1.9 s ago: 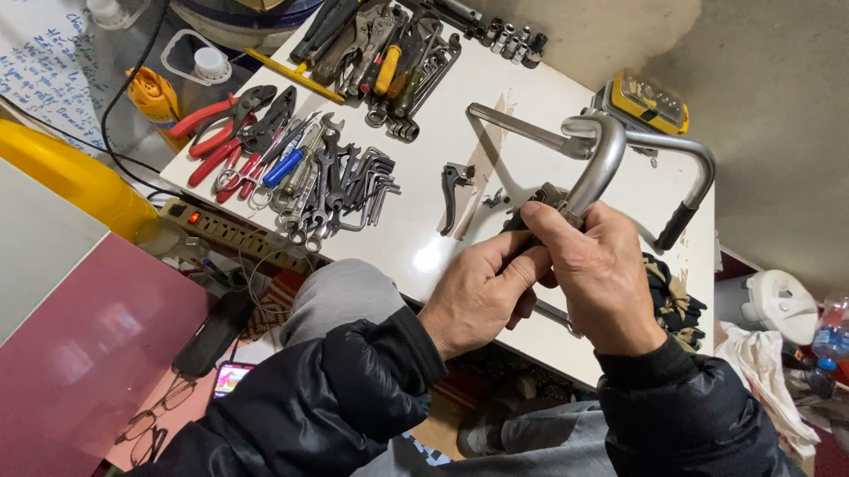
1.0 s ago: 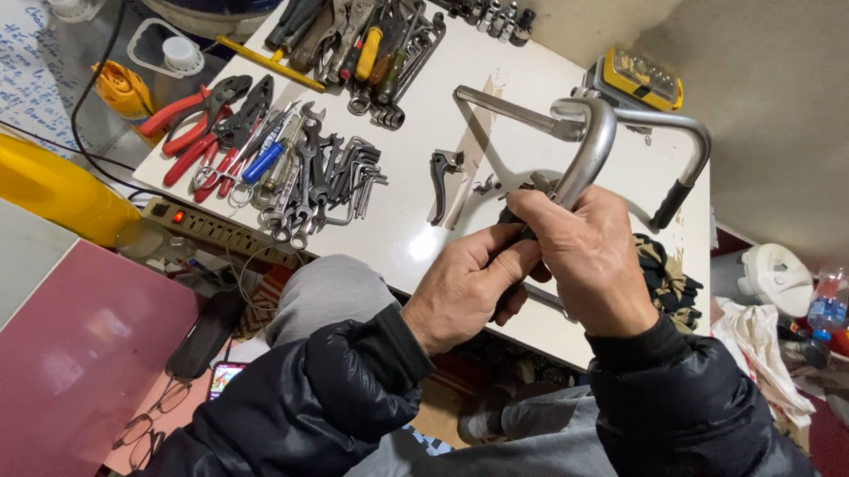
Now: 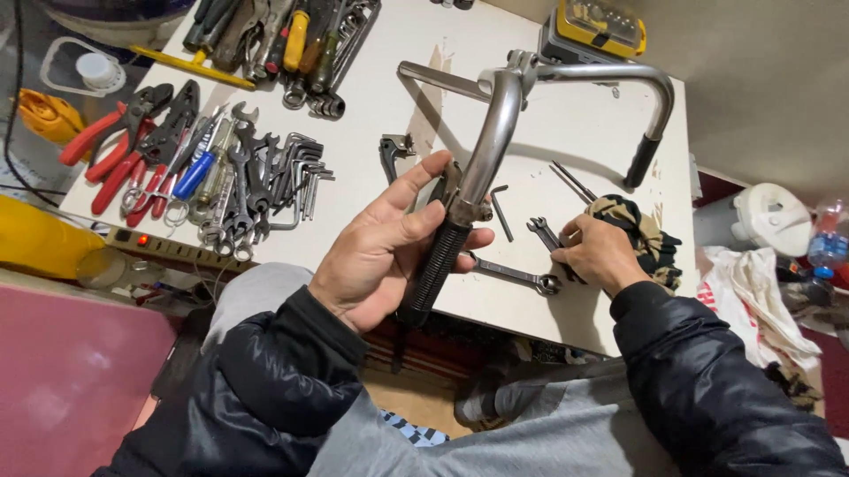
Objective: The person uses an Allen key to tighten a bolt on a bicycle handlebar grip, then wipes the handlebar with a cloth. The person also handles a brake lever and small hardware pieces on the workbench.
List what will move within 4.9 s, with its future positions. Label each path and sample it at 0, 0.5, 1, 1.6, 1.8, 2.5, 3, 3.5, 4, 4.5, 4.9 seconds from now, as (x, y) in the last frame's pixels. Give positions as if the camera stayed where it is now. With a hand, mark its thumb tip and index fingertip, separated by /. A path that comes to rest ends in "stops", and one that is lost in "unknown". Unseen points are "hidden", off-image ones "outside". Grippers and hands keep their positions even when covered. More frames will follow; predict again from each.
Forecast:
chrome bicycle handlebar with black grips: (517, 80) (517, 72) (519, 72) (513, 71) (512, 71) (513, 74) (512, 74) (510, 75) (521, 80) (534, 79) (532, 81)
small open-end wrench: (557, 244) (564, 214) (505, 263) (474, 281) (472, 281) (509, 261) (538, 221) hidden hidden hidden hidden
left hand: (439, 207)/(453, 158) (439, 199)/(455, 164) (442, 198)/(460, 164) (438, 199)/(458, 167) (438, 201)/(459, 169) (443, 205)/(461, 172) (441, 203)/(458, 171) (437, 210)/(454, 170) (466, 212)/(483, 166) (479, 203)/(491, 167) (486, 211)/(482, 173)
right hand: (552, 255)/(562, 238) (565, 227)/(565, 220) (502, 261)/(495, 258) (480, 261)/(475, 273) (479, 259)/(476, 271) (497, 254)/(496, 267) (523, 234)/(525, 239) (400, 309)/(417, 287) (408, 288)/(411, 285) (412, 288)/(425, 291) (416, 289)/(431, 303)

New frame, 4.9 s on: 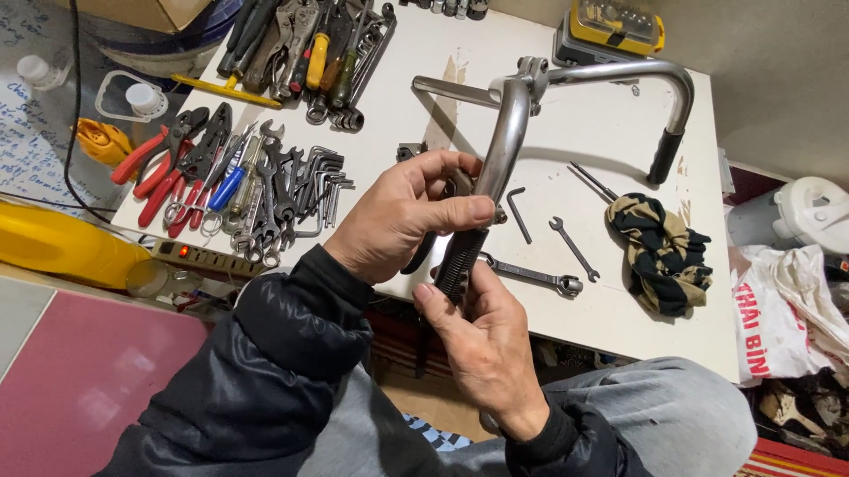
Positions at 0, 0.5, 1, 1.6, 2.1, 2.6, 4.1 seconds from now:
left hand: (486, 209)/(484, 173) (458, 241)/(475, 209) (422, 219)/(454, 193) (475, 207)/(487, 160) (483, 216)/(488, 162) (487, 215)/(490, 167) (430, 219)/(438, 199)
right hand: (422, 287)/(438, 300) (429, 279)/(427, 248) (424, 284)/(428, 249) (425, 287)/(436, 274) (425, 286)/(440, 280) (426, 284)/(444, 283) (427, 287)/(441, 253)

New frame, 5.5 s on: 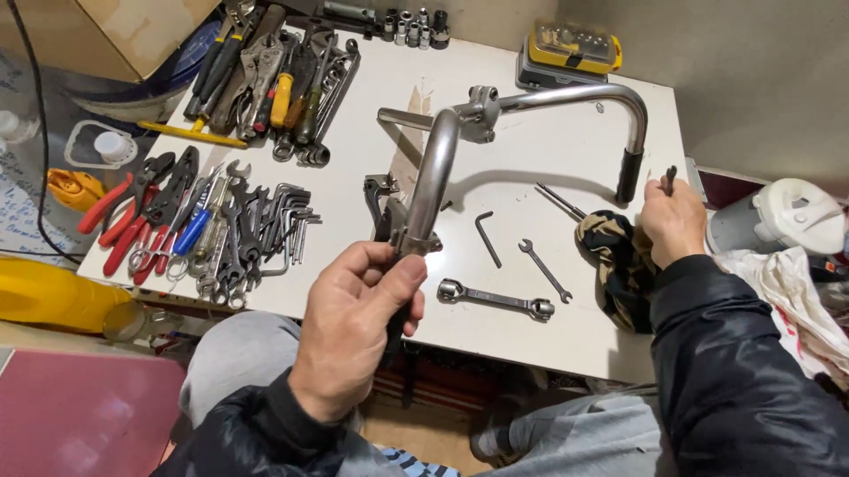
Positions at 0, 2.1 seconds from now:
chrome bicycle handlebar with black grips: (478, 113) outside
left hand: (419, 264)/(420, 264) outside
right hand: (658, 182)/(651, 197) (726, 17)/outside

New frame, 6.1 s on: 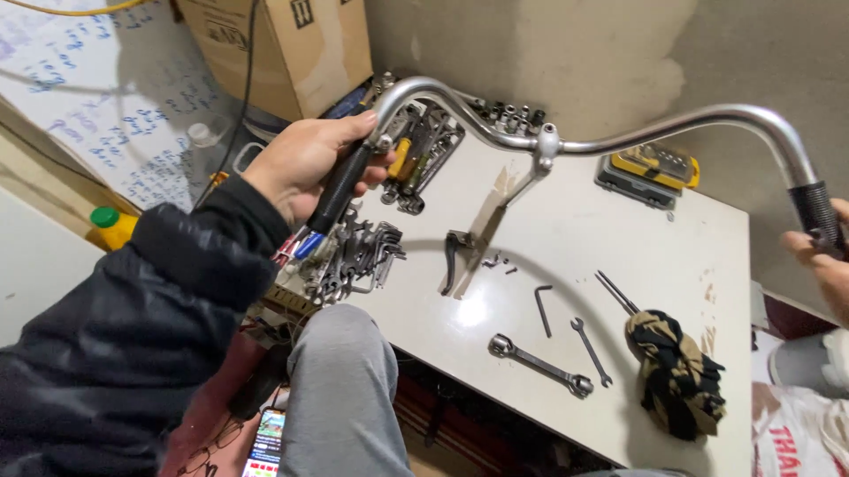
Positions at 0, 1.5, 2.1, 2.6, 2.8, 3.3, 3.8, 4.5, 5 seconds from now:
chrome bicycle handlebar with black grips: (547, 146) (586, 223) (583, 218) (595, 212) (599, 210) (587, 209) (584, 220) stops
black and tan patterned cloth: (674, 372) (674, 372) (674, 372) (674, 372) (674, 372) (674, 372) (674, 372) (663, 365) (698, 337)
left hand: (372, 120)/(387, 136) (453, 227)/(450, 210) (454, 211)/(447, 194) (459, 201)/(458, 207) (464, 190)/(461, 198) (457, 177)/(454, 182) (451, 188)/(450, 194) (481, 243)/(474, 235) (466, 260)/(448, 234)
right hand: (790, 236)/(805, 219) (684, 382)/(711, 384) (675, 383)/(695, 371) (696, 376)/(709, 371) (692, 377)/(707, 373) (650, 380)/(672, 365) (631, 393)/(645, 371) (666, 389)/(679, 366) (725, 360)/(749, 353)

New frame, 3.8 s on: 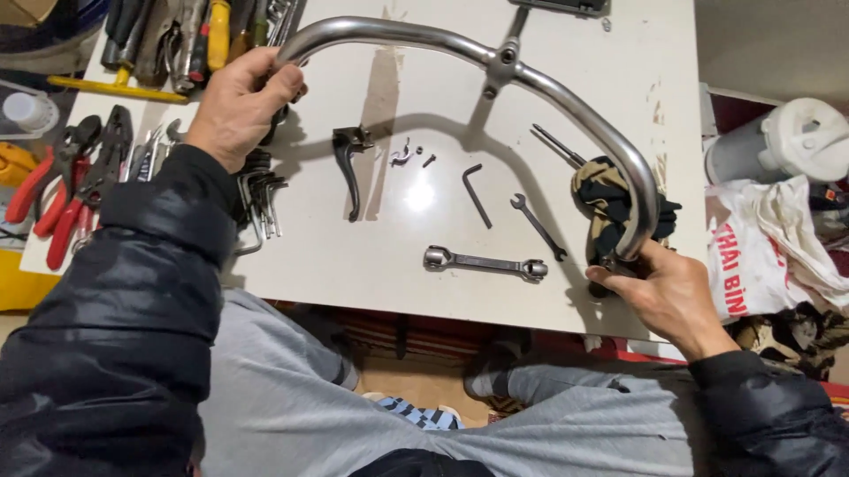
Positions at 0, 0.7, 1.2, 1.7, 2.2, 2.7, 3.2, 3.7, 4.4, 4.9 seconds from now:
small open-end wrench: hidden hidden hidden hidden (652, 252) (697, 189) (464, 217) (446, 209) (455, 220) (455, 220)
black and tan patterned cloth: (614, 212) (619, 222) (657, 182) (599, 199) stops
black brake lever with metal mount: (345, 162) (345, 162) (348, 164) (352, 164) (351, 169) (345, 179) (346, 184) (356, 189) (369, 200) (411, 209)
small curved metal clamp: (402, 158) (402, 158) (402, 158) (402, 158) (402, 158) (402, 158) (402, 158) (402, 158) (417, 155) (474, 188)
left hand: (295, 69)/(299, 79) (361, 148)/(351, 137) (361, 171)/(326, 140) (364, 156)/(344, 126) (364, 158)/(340, 133) (341, 167)/(337, 144) (357, 184)/(360, 152) (359, 183)/(368, 153) (374, 192)/(381, 165) (432, 205)/(439, 169)
right hand: (590, 274)/(602, 241) (626, 253)/(638, 220) (688, 200)/(716, 185) (614, 207)/(622, 199) (649, 236)/(638, 212) (689, 174)/(694, 161) (455, 220)/(444, 213) (429, 219)/(425, 205) (421, 158)/(417, 166) (477, 196)/(473, 191)

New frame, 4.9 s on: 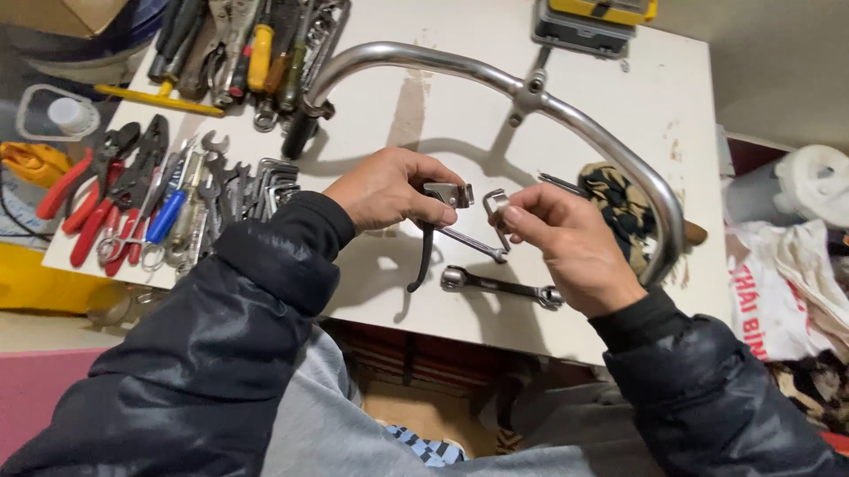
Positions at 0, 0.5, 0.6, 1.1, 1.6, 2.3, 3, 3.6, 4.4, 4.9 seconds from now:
black brake lever with metal mount: (431, 225) (477, 252) (476, 257) (459, 251) (479, 256) (439, 196) (444, 205) (462, 216) (465, 224) (475, 250)
small curved metal clamp: (496, 207) (597, 263) (599, 270) (735, 256) (711, 283) (694, 279) (688, 279) (679, 286) (555, 294) (576, 300)
left hand: (455, 219)/(463, 186) (515, 246)/(516, 221) (514, 250)/(515, 228) (492, 224)/(495, 230) (501, 247)/(515, 234) (461, 153)/(464, 143) (466, 172)/(483, 152) (480, 192)/(498, 163) (483, 202)/(490, 177) (517, 240)/(515, 215)
right hand: (501, 212)/(496, 208) (605, 270)/(599, 232) (608, 281)/(603, 240) (748, 258)/(760, 235) (719, 290)/(720, 247) (702, 294)/(713, 251) (700, 294)/(704, 249) (685, 306)/(694, 259) (551, 311)/(551, 274) (580, 319)/(578, 275)

